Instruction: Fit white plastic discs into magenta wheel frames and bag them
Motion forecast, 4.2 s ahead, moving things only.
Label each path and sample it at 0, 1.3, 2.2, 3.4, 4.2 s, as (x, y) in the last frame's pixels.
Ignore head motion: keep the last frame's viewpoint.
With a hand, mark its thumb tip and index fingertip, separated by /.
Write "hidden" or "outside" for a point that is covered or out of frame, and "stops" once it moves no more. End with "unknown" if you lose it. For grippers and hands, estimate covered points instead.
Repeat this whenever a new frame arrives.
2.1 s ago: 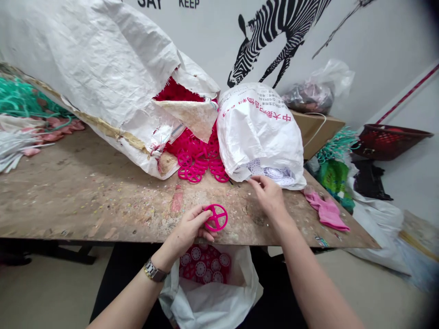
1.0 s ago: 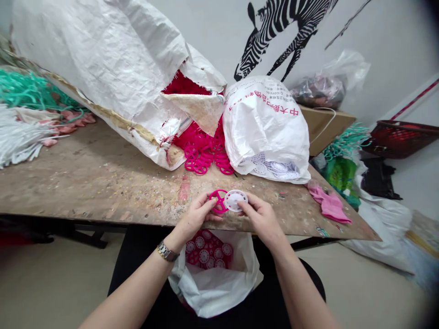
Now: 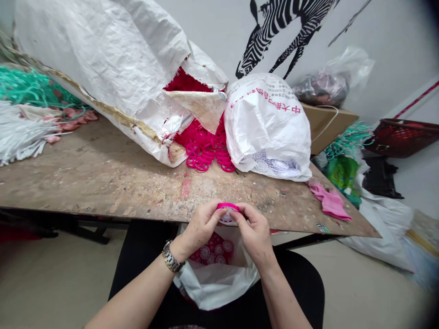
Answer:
magenta wheel frame: (202, 165) (202, 165) (202, 163) (221, 199) (218, 196)
left hand: (226, 208)/(228, 215) (227, 209)/(228, 216) (211, 169)/(204, 159) (223, 198)/(221, 193) (219, 194)/(216, 190)
right hand: (232, 210)/(229, 212) (230, 209)/(228, 211) (224, 242)/(219, 239) (244, 181)/(239, 182) (267, 165)/(265, 166)

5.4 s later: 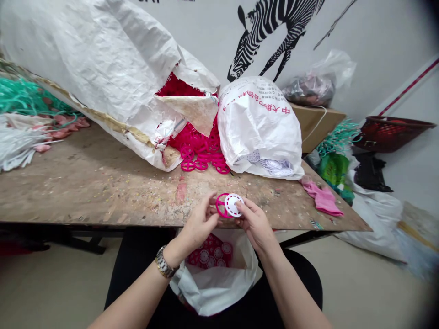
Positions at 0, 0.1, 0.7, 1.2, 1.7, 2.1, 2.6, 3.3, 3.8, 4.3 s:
magenta wheel frame: (225, 206) (226, 206) (228, 209) (228, 212) (224, 210) (226, 207) (225, 217) hidden hidden hidden
white perforated disc: (234, 205) (235, 205) (229, 213) (228, 218) (225, 212) (226, 209) (225, 220) hidden hidden hidden
magenta wheel frame: (188, 165) (188, 165) (188, 165) (188, 165) (188, 165) (188, 165) (188, 165) (189, 165) (216, 193) (221, 202)
left hand: (221, 215)/(221, 193) (227, 216)/(224, 196) (228, 212)/(231, 205) (226, 209)/(228, 217) (224, 208)/(226, 208) (224, 215)/(226, 203) (221, 224)/(229, 211) (202, 168)/(203, 171) (216, 191)/(212, 197) (219, 200)/(222, 199)
right hand: (235, 202)/(231, 199) (235, 201)/(231, 197) (234, 206)/(229, 203) (233, 209)/(230, 212) (228, 211)/(225, 208) (229, 210)/(227, 208) (223, 219)/(221, 217) (231, 229)/(225, 227) (229, 206)/(229, 190) (223, 198)/(221, 198)

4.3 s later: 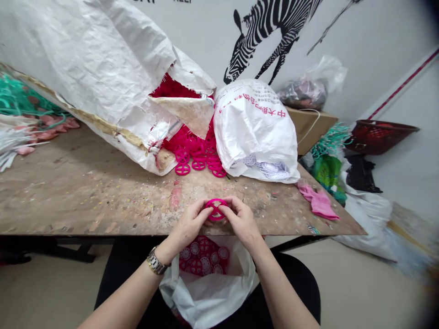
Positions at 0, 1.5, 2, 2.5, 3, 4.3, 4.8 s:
magenta wheel frame: (217, 209) (213, 205) (212, 205) (212, 206) (211, 208) (213, 216) (220, 224)
white perforated disc: hidden hidden hidden hidden (258, 174) (219, 215) (222, 225)
left hand: (215, 207)/(218, 205) (210, 203)/(211, 203) (209, 203)/(210, 204) (209, 205)/(211, 204) (210, 205)/(211, 204) (215, 216)/(217, 210) (221, 226)/(225, 222)
right hand: (219, 204)/(217, 204) (266, 168)/(265, 166) (258, 164)/(263, 163) (250, 175)/(250, 170) (256, 174)/(259, 170) (222, 213)/(221, 204) (225, 221)/(223, 219)

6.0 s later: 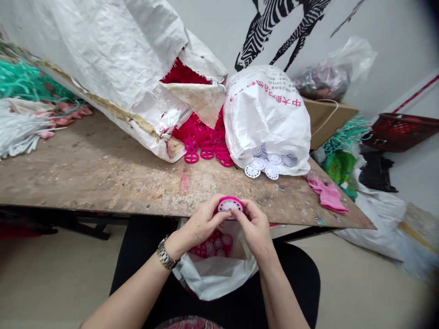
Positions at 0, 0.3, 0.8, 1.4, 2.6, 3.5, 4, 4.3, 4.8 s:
magenta wheel frame: (230, 207) (230, 206) (231, 225) hidden hidden hidden hidden hidden hidden
white perforated disc: (230, 209) (229, 209) (231, 228) hidden hidden hidden hidden hidden hidden
magenta wheel frame: (191, 157) (191, 157) (191, 157) (193, 158) (212, 184) (224, 200) (228, 205) (230, 208) (229, 203)
white perforated disc: hidden hidden hidden hidden (267, 165) (228, 201) (228, 211) (230, 213) (229, 206)
left hand: (231, 212)/(232, 206) (227, 212)/(231, 203) (222, 201)/(224, 190) (195, 160)/(196, 163) (216, 193)/(212, 166) (228, 202)/(228, 192) (227, 204)/(231, 205) (228, 203)/(228, 212) (227, 207)/(229, 199)
right hand: (232, 208)/(230, 206) (232, 209)/(230, 207) (230, 226)/(227, 223) (247, 210)/(241, 208) (260, 159)/(262, 166) (232, 195)/(237, 196) (233, 203)/(230, 203) (233, 206)/(232, 209) (233, 206)/(231, 197)

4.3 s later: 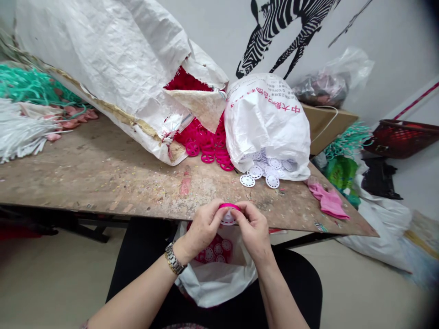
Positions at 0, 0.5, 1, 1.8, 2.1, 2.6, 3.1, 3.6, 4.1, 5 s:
magenta wheel frame: (229, 211) (228, 207) (230, 208) (238, 241) (241, 254) hidden hidden hidden hidden hidden
white perforated disc: (229, 217) (228, 209) (230, 211) (238, 241) (240, 252) hidden hidden hidden hidden hidden
magenta wheel frame: hidden hidden hidden hidden hidden hidden hidden hidden (220, 175) (209, 170)
magenta wheel frame: hidden hidden hidden hidden hidden (229, 166) (229, 166) (228, 164) (223, 167) (218, 168)
left hand: (227, 206)/(227, 215) (227, 210)/(228, 203) (228, 216)/(227, 197) (236, 247)/(236, 223) (236, 258)/(239, 234) (228, 256)/(232, 246) (223, 196)/(227, 191) (222, 170)/(225, 171) (216, 176)/(213, 175) (213, 177)/(207, 170)
right hand: (232, 209)/(231, 212) (232, 210)/(230, 200) (229, 212)/(228, 203) (238, 244)/(236, 230) (239, 253)/(238, 240) (251, 236)/(245, 226) (247, 183)/(247, 181) (242, 188)/(245, 186) stops

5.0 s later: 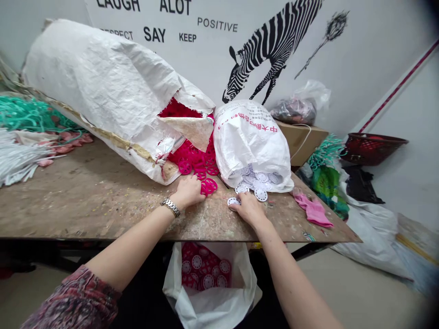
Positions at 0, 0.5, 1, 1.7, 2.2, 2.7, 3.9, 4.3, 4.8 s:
magenta wheel frame: (200, 181) (190, 186) (194, 196) (209, 212) (213, 213) (216, 221) (209, 215) (214, 217) (223, 254)
white perforated disc: (234, 202) (237, 205) (235, 203) (217, 209) (214, 217) (217, 227) (210, 217) (215, 220) (223, 257)
left hand: (205, 194)/(199, 187) (191, 189)/(189, 184) (191, 193)/(195, 198) (212, 210)/(216, 206) (213, 214)/(216, 210) (214, 218)/(218, 225) (204, 217)/(209, 209) (212, 226)/(211, 205) (205, 204)/(203, 186)
right hand: (232, 204)/(237, 199) (234, 205)/(237, 198) (234, 196)/(236, 201) (219, 203)/(220, 204) (218, 211)/(215, 207) (219, 218)/(216, 222) (211, 220)/(210, 212) (214, 220)/(214, 217) (224, 257)/(219, 251)

